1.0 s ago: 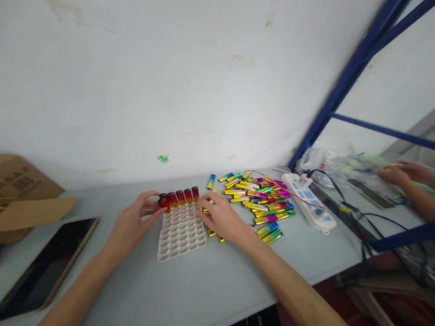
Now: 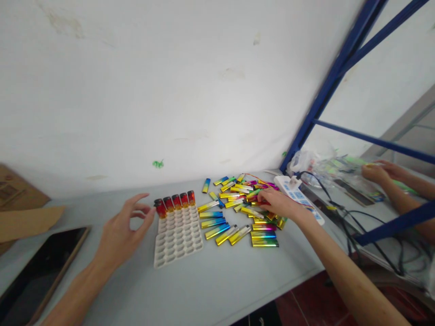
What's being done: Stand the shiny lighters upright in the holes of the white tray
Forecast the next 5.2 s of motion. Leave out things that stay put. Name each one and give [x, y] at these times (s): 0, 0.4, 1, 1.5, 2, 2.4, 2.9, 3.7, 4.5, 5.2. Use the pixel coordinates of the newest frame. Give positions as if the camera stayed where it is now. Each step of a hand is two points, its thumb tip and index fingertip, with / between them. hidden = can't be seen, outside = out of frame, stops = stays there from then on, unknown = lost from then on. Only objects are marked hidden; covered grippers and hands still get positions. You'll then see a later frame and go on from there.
red and gold lighter: [264, 203] [214, 211] [171, 228] [155, 226] [151, 225] [144, 214] [152, 222] [167, 210] stops
left hand: [153, 210]/[148, 196] [179, 228]/[179, 223] [183, 231]/[185, 229] [170, 217]/[169, 231] [169, 215]/[163, 231] [159, 208]/[150, 213] [168, 208]/[163, 216] [174, 208]/[172, 207] [175, 206]/[175, 203] [173, 212]/[170, 200]
right hand: [261, 205]/[260, 205] [213, 213]/[213, 208] [183, 219]/[183, 216] [195, 218]/[185, 217] [190, 227]/[181, 225] [195, 221]/[187, 218] [194, 222]/[185, 214] [187, 237]/[186, 230] stops

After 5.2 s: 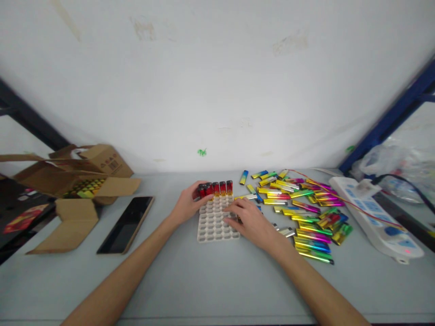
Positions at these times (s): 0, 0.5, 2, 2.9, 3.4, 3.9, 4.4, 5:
red and gold lighter: hidden hidden [218, 205] [198, 199] [197, 194] [192, 185] [192, 186] [211, 193]
left hand: [213, 196]/[211, 184] [214, 197]/[210, 185] [225, 208]/[227, 202] [209, 191]/[202, 207] [208, 187]/[204, 198] [204, 182]/[196, 182] [194, 179]/[199, 181] [216, 192]/[216, 188]
right hand: [225, 220]/[224, 212] [225, 220]/[224, 212] [227, 198]/[226, 195] [222, 220]/[221, 212] [223, 219]/[221, 212] [223, 219]/[222, 213] stops

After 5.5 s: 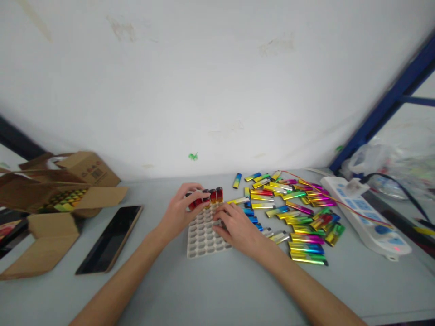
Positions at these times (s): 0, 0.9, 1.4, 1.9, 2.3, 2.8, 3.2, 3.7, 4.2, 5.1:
red and gold lighter: [262, 192] [263, 191] [264, 185] [217, 206] [215, 208] [198, 206] [196, 210] [194, 207] [197, 197] [212, 197]
left hand: [207, 201]/[209, 195] [205, 206]/[198, 183] [186, 197]/[183, 182] [219, 213]/[219, 208] [220, 215]/[220, 218] [209, 200]/[204, 216] [208, 205]/[200, 219] [208, 202]/[202, 215] [199, 188]/[205, 191] [212, 196]/[214, 193]
right hand: [213, 228]/[214, 223] [262, 190]/[260, 190] [259, 184]/[259, 185] [227, 203]/[221, 201] [225, 203]/[227, 202] [224, 216]/[222, 219] [222, 217]/[221, 221] [218, 222]/[219, 221] stops

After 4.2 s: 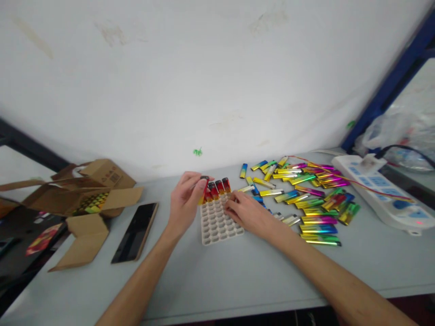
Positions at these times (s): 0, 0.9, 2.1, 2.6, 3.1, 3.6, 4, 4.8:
red and gold lighter: [203, 189] [219, 189] stops
red and gold lighter: [336, 202] [336, 202] hidden hidden [331, 199] [329, 200] [287, 188] [217, 199]
left hand: [205, 180]/[211, 183] [219, 188]/[221, 184] [209, 193]/[212, 186] [211, 195]/[216, 188] [212, 194]/[218, 190] [212, 195]/[217, 191] [225, 207]/[228, 200] [225, 197]/[225, 205]
right hand: [226, 212]/[226, 211] [226, 209]/[227, 211] [319, 175]/[311, 170] [362, 190]/[350, 183] [333, 197]/[327, 198] [332, 204]/[325, 203] [294, 194]/[286, 191] [240, 187]/[238, 188]

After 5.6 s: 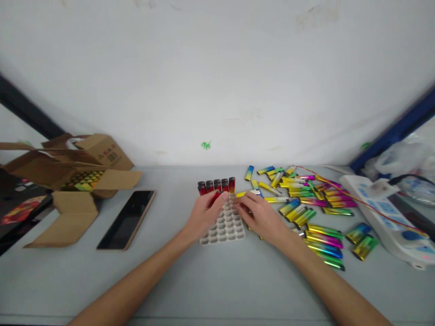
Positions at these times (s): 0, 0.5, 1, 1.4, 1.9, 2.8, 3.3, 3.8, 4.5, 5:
red and gold lighter: [214, 198] [219, 180] [230, 178] [230, 187] stops
silver and gold lighter: hidden hidden hidden hidden hidden hidden hidden hidden [267, 207] [220, 204]
left hand: [227, 194]/[218, 209] [237, 180]/[225, 178] [239, 177]/[238, 172] [235, 185]/[236, 184] [227, 190]/[227, 173] [217, 193]/[201, 165] [217, 192]/[200, 165] [200, 190]/[193, 171] [216, 203]/[219, 196] [228, 207]/[230, 202]
right hand: [236, 207]/[234, 207] [233, 211]/[233, 208] [230, 214]/[230, 212] [230, 214]/[231, 212] [236, 208]/[234, 203] [324, 237]/[315, 207] [301, 235]/[296, 209] [284, 229]/[277, 221] [270, 204]/[270, 203] [232, 198]/[232, 187]

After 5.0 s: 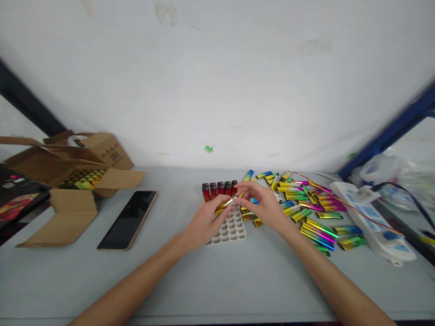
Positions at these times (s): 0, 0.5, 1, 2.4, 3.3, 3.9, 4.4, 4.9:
silver and gold lighter: [225, 205] [212, 198] [209, 196] stops
silver and gold lighter: [265, 217] [265, 217] [265, 217] [265, 217] [265, 217] [265, 217] [259, 211] [238, 210]
left hand: [233, 207]/[234, 203] [222, 194]/[211, 210] [219, 194]/[209, 209] [211, 196]/[210, 192] [210, 196]/[210, 190] [216, 197]/[205, 208] [237, 210]/[234, 216] [245, 213]/[242, 216]
right hand: [237, 199]/[236, 189] [247, 202]/[242, 202] [242, 206]/[237, 207] [230, 218]/[227, 214] [242, 204]/[239, 201] [272, 213]/[271, 209] [264, 209]/[262, 204] [245, 208]/[239, 198]

